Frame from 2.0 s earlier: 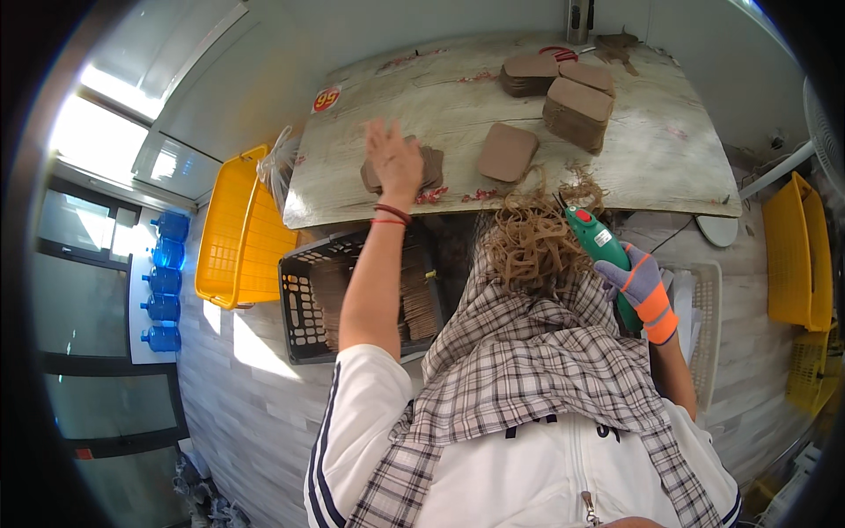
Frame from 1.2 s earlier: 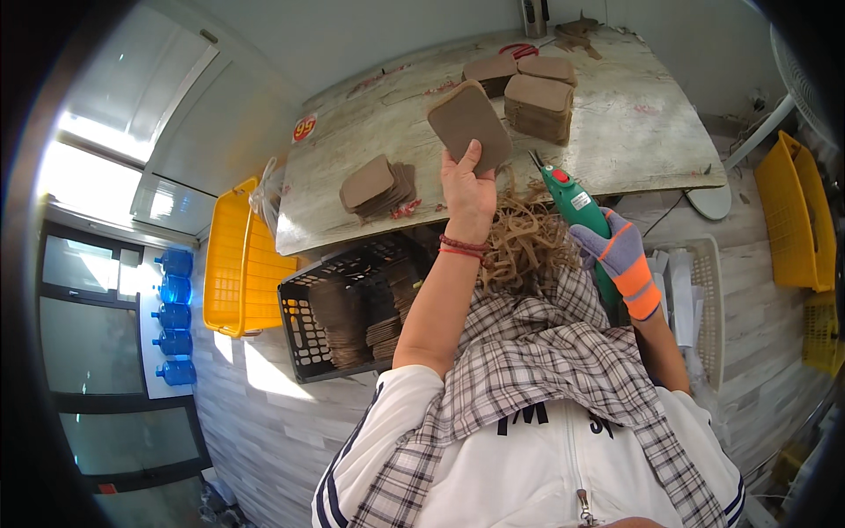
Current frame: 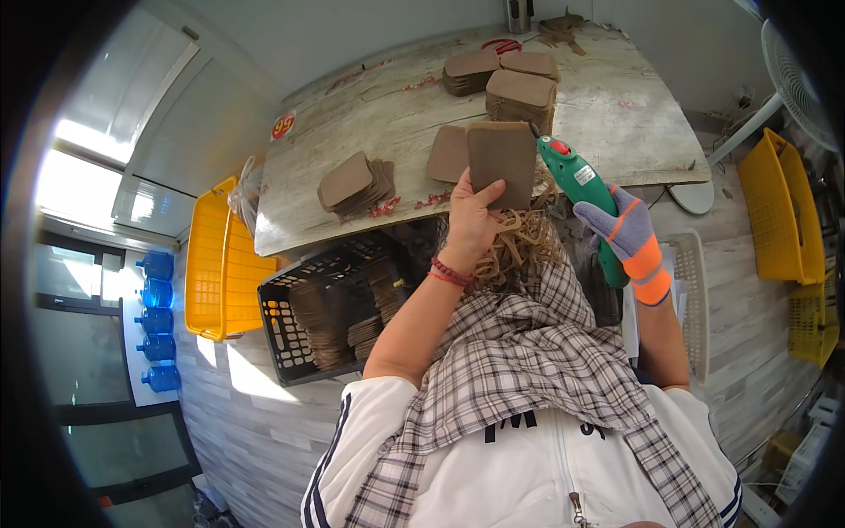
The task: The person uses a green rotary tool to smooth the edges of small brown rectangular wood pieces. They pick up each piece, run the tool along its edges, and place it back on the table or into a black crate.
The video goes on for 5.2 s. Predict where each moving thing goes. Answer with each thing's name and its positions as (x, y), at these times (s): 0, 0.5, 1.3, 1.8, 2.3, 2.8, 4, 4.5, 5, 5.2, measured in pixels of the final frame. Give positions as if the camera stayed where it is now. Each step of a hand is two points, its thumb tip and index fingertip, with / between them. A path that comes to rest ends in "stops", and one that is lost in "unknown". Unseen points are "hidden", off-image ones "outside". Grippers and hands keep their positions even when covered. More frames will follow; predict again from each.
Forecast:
green rotary cutting tool: (581, 185) (571, 213) (551, 227) (535, 230) (530, 232) (520, 233) (565, 225) (566, 224) stops
brown rectangular piece: (502, 164) (491, 195) (454, 211) (468, 235) (426, 220) (440, 227) (346, 175) stops
brown rectangular piece: (449, 153) (449, 153) (449, 153) (449, 153) (449, 153) (449, 153) (449, 153) (471, 160) (465, 174) (478, 174)
left hand: (502, 182)/(495, 158) (478, 209)/(484, 182) (444, 196)/(439, 183) (468, 221)/(467, 207) (418, 205)/(410, 194) (437, 211)/(431, 198) (455, 164)/(430, 151) (453, 165)/(441, 162) (451, 172)/(435, 174) (471, 182)/(447, 178)
right hand: (578, 207)/(585, 202) (572, 239)/(577, 222) (554, 252)/(559, 237) (535, 255)/(541, 239) (529, 254)/(536, 236) (521, 258)/(526, 238) (559, 243)/(568, 231) (558, 239)/(567, 230) stops

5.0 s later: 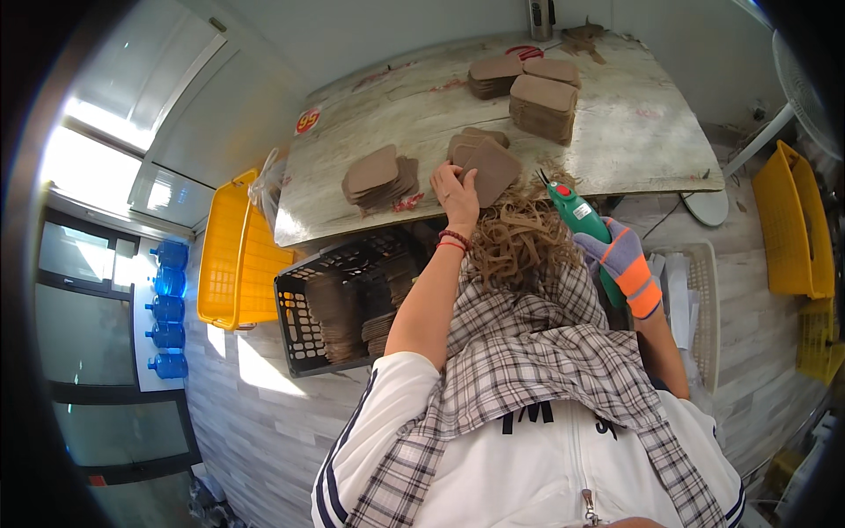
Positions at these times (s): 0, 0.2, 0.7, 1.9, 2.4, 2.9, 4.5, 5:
green rotary cutting tool: (584, 222) (588, 221) (590, 218) (600, 186) (607, 211) (589, 219) (572, 210) (563, 214)
brown rectangular piece: (491, 172) (503, 173) (497, 156) (535, 151) (519, 166) (525, 210) (475, 202) (492, 199)
left hand: (475, 172)/(459, 173) (494, 182)/(471, 177) (493, 171)/(477, 173) (542, 168)/(531, 152) (510, 185)/(507, 160) (511, 219)/(514, 198) (465, 195)/(464, 183) (479, 201)/(469, 190)
right hand: (578, 236)/(586, 228) (581, 236)/(590, 229) (581, 231)/(591, 221) (589, 202)/(597, 201) (604, 234)/(610, 223) (588, 240)/(592, 230) (564, 229)/(572, 217) (556, 233)/(566, 220)

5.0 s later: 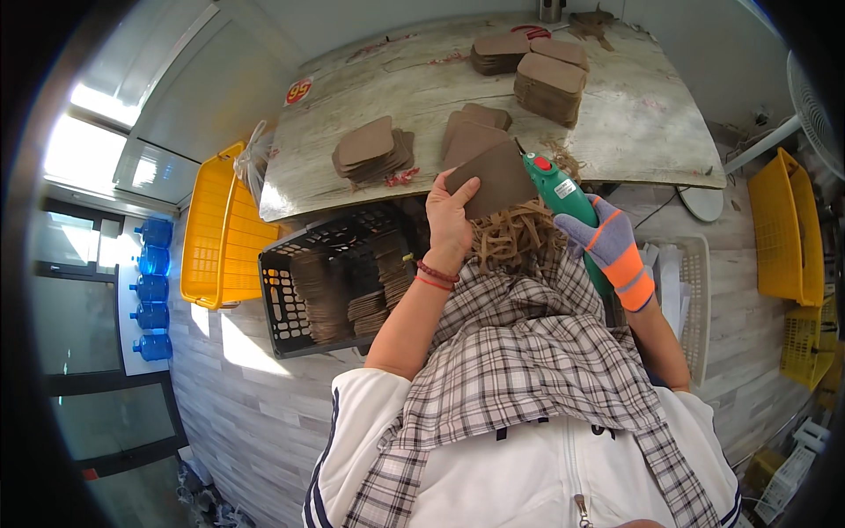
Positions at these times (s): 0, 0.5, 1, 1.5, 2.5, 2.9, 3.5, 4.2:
green rotary cutting tool: (566, 199) (570, 210) (571, 187) (552, 198) (587, 203) (582, 208) (589, 190) (610, 178)
brown rectangular piece: (491, 178) (480, 174) (487, 180) (419, 146) (359, 134) stops
brown rectangular piece: (471, 143) (471, 143) (471, 143) (471, 143) (475, 149) (472, 149) (502, 95) (549, 138)
left hand: (477, 180)/(466, 168) (466, 179)/(454, 167) (470, 182)/(458, 170) (399, 157)/(391, 148) (467, 162)/(440, 145) (471, 163)/(447, 155) (502, 118)/(490, 105) (549, 157)/(538, 137)
right hand: (559, 219)/(568, 206) (567, 232)/(576, 215) (565, 206)/(572, 198) (549, 219)/(558, 206) (583, 222)/(591, 214) (576, 225)/(586, 216) (580, 210)/(586, 202) (600, 197)/(606, 194)

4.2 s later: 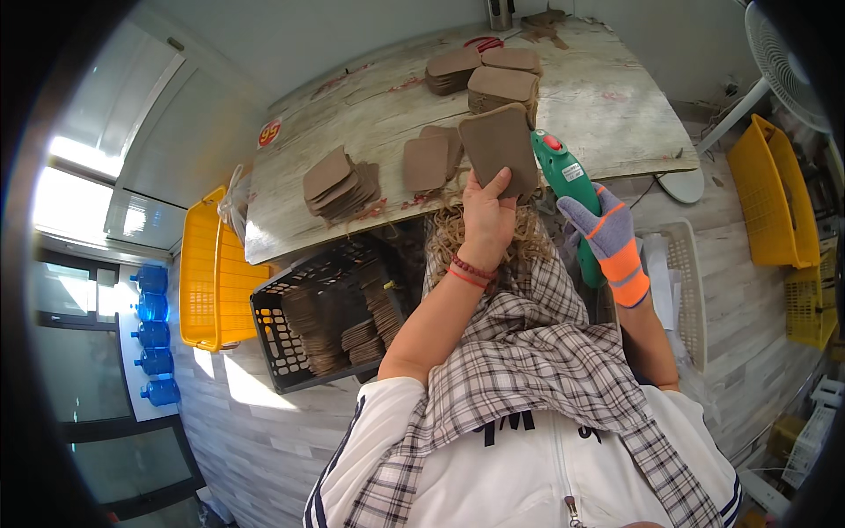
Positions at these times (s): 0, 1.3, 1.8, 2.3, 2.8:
green rotary cutting tool: (569, 181) (561, 218) (548, 232) (528, 229) (540, 216)
brown rectangular piece: (499, 153) (470, 212) (451, 218) (461, 243) (317, 172)
left hand: (506, 170)/(494, 151) (460, 212)/(457, 196) (447, 198)/(446, 189) (466, 223)/(468, 212) (309, 167)/(298, 160)
right hand: (560, 202)/(568, 197) (562, 242)/(566, 231) (552, 256)/(556, 241) (530, 254)/(534, 236) (545, 237)/(549, 224)

